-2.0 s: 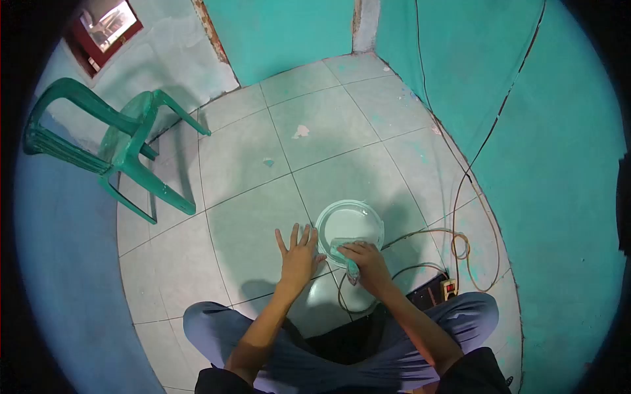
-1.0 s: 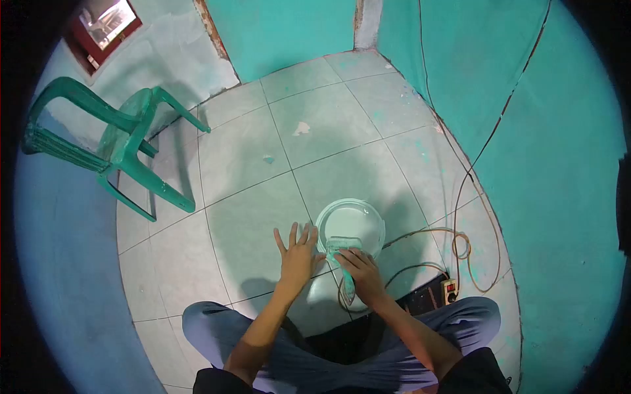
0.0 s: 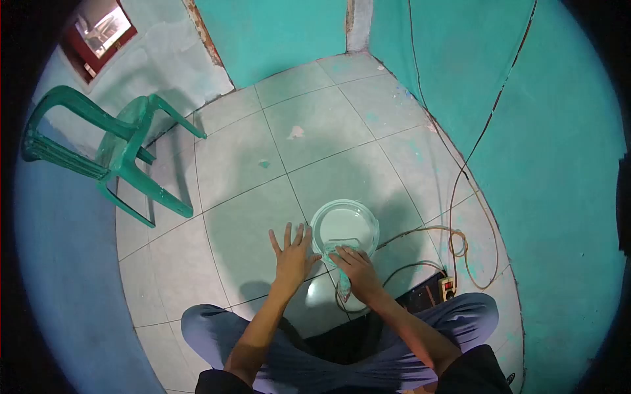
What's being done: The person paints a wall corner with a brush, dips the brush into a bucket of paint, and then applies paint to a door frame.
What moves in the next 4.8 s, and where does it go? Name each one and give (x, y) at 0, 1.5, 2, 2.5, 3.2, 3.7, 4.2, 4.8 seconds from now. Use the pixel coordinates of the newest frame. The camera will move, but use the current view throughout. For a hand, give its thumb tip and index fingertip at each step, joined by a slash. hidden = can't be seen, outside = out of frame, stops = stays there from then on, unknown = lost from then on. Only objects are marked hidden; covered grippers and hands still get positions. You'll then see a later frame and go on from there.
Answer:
wide paint brush: (343, 265) (340, 266) (348, 236) (374, 96) hidden hidden hidden hidden
left hand: (318, 255)/(309, 225) (316, 254)/(310, 225) (314, 233)/(307, 208) (234, 100)/(236, 74) unknown
right hand: (340, 268)/(332, 252) (339, 267)/(332, 252) (342, 239)/(334, 219) (345, 106)/(332, 74) unknown

